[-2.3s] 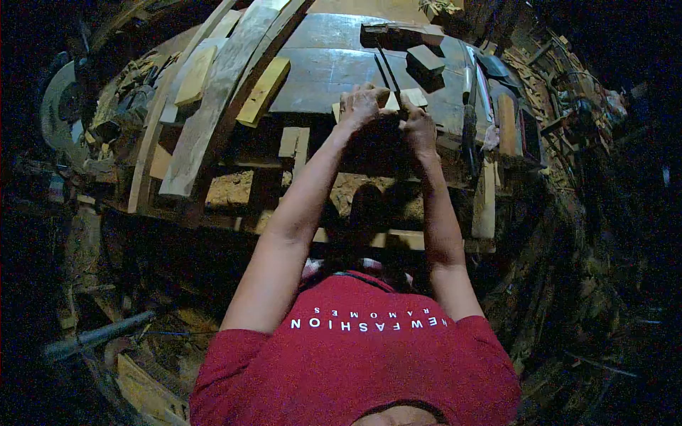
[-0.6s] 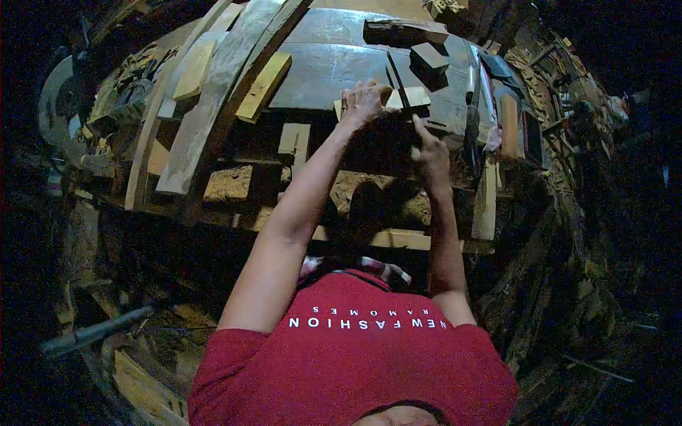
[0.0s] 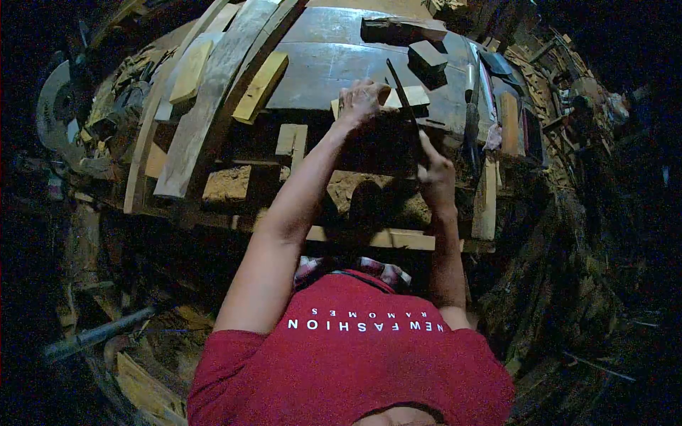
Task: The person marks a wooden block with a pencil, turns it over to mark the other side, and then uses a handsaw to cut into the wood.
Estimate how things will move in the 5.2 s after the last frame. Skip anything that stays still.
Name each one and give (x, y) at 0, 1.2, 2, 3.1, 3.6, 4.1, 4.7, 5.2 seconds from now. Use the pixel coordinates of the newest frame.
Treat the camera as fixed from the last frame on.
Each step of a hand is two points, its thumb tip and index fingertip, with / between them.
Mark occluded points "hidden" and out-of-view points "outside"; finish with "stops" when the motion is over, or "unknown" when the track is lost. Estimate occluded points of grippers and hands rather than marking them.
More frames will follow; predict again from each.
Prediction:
dark narrow handsaw: (409, 113) (411, 112) (402, 89) stops
right hand: (422, 165)/(423, 135) (424, 163)/(422, 130) (411, 127)/(410, 99) (417, 125)/(414, 96) (414, 126)/(412, 96) (412, 120)/(410, 94) (413, 125)/(412, 97) (413, 127)/(410, 101)

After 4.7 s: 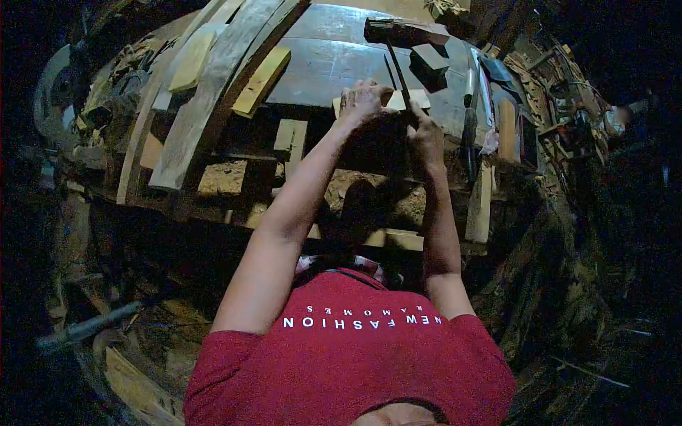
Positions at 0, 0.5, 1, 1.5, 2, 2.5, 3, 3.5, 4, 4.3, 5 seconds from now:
dark narrow handsaw: (405, 92) (405, 92) (468, 147) (456, 172) (474, 149) (475, 135) (473, 142) (475, 149) (462, 139) (448, 148) (462, 142)
pale wooden block with pencil marks: (385, 103) (385, 103) (385, 103) (391, 111) (415, 158) (425, 181) (417, 193) (410, 193) (413, 202) (406, 196) (440, 180)
left hand: (394, 111)/(390, 90) (393, 111)/(388, 92) (394, 114)/(397, 85) (392, 123)/(396, 94) (416, 174)/(413, 135) (423, 200)/(425, 163) (428, 188)/(425, 183) (417, 176)/(416, 179) (430, 195)/(422, 184) (414, 163)/(408, 170) (442, 179)/(439, 195)
right hand: (412, 126)/(414, 99) (413, 128)/(412, 102) (459, 198)/(465, 180) (452, 217)/(462, 199) (451, 200)/(467, 184) (448, 178)/(470, 164) (451, 186)/(463, 170) (461, 189)/(467, 174) (450, 181)/(456, 163) (436, 193)/(442, 176) (432, 203)/(446, 193)

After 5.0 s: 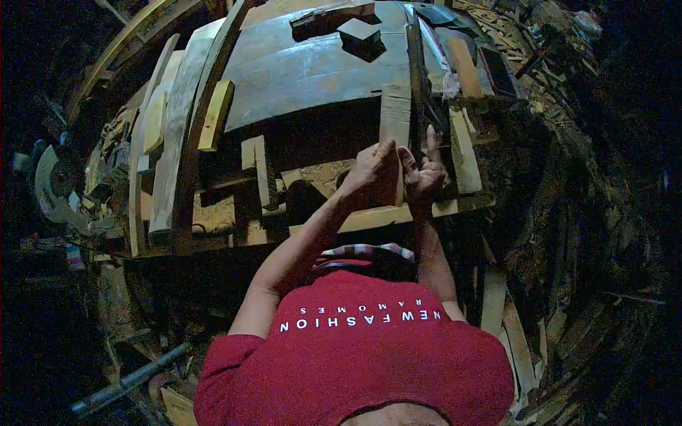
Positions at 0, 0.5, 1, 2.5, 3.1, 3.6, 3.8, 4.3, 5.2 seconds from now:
dark narrow handsaw: (418, 96) (439, 105) (426, 108) (335, 78) (335, 84) (338, 80) (334, 76) (335, 76) (341, 87)
pale wooden block with pencil marks: (391, 141) (341, 90) (325, 105) (315, 101) stops
left hand: (390, 139)/(399, 156) (327, 97)/(334, 80) (327, 108)/(319, 88) (331, 101)/(312, 85) (331, 104)/(314, 85) (330, 102)/(320, 79) stops
right hand: (409, 168)/(422, 153) (430, 158)/(447, 142) (415, 166)/(431, 148) (364, 118)/(360, 95) (363, 124)/(355, 93) (360, 121)/(354, 96) (358, 110)/(352, 93) (361, 102)/(347, 79) (366, 126)/(359, 95)

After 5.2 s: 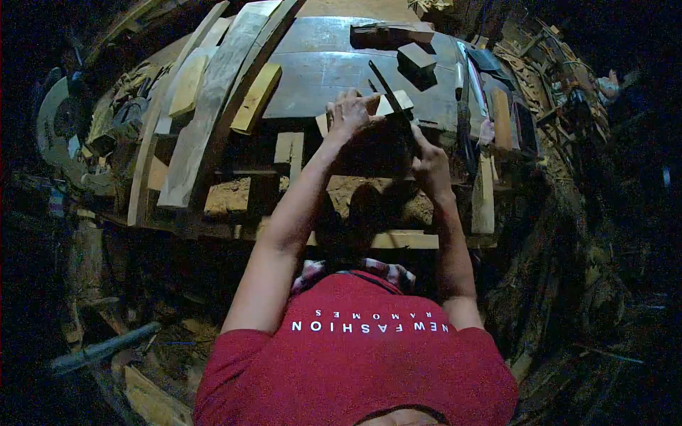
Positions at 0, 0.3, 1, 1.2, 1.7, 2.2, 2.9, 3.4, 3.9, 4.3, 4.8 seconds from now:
dark narrow handsaw: (399, 110) (389, 94) (396, 106) (393, 99) (399, 108) (399, 110) (392, 95) (395, 102) (401, 113) (392, 97) (390, 93)
right hand: (411, 153)/(413, 123) (400, 129)/(403, 101) (417, 153)/(413, 123) (414, 143)/(408, 113) (418, 149)/(417, 117) (417, 154)/(416, 124) (407, 134)/(405, 105) (412, 142)/(409, 113) (413, 159)/(417, 128) (402, 135)/(404, 108) (403, 126)/(403, 103)

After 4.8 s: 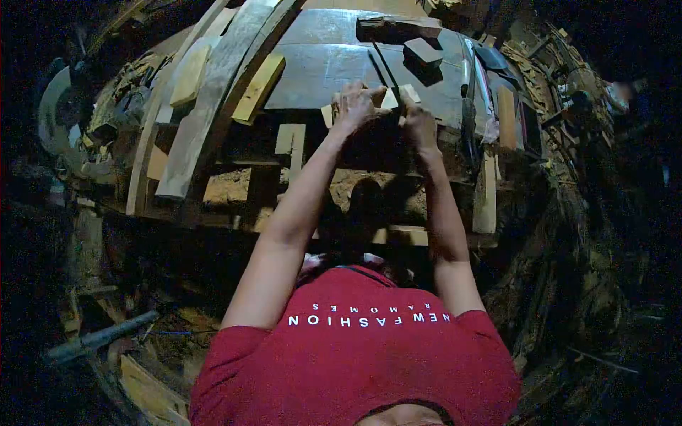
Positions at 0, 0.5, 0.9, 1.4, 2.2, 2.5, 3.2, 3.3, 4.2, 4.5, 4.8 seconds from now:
dark narrow handsaw: (394, 87) (395, 86) (401, 96) (404, 105) (395, 85) (404, 105) (399, 92) (396, 86) (405, 106) stops
right hand: (407, 121)/(408, 98) (402, 116)/(403, 89) (415, 138)/(414, 110) (417, 151)/(419, 120) (404, 118)/(404, 90) (418, 151)/(419, 123) (413, 127)/(412, 102) (410, 118)/(408, 95) (416, 146)/(418, 117) stops

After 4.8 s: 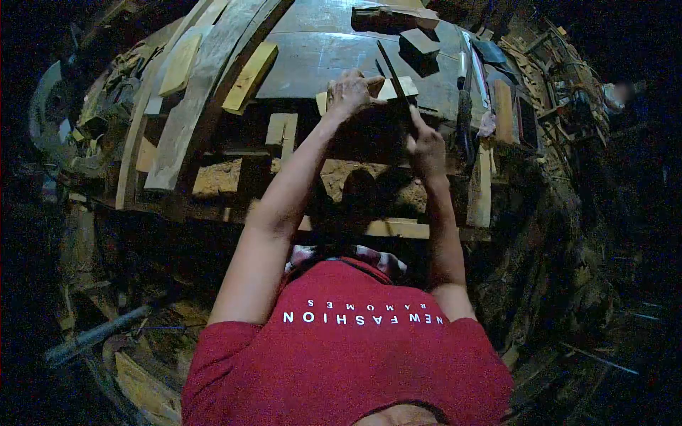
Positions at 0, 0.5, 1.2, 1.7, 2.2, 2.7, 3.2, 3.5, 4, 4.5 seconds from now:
dark narrow handsaw: (401, 94) (404, 103) (397, 84) (404, 101) (402, 99) (396, 82) (391, 75) (407, 111) (400, 94) (395, 79)
right hand: (414, 138)/(414, 108) (416, 152)/(419, 121) (410, 125)/(410, 97) (417, 148)/(419, 118) (415, 146)/(415, 121) (410, 120)/(406, 94) (401, 106)/(401, 81) (419, 160)/(422, 126) (412, 143)/(413, 111) (407, 118)/(406, 91)

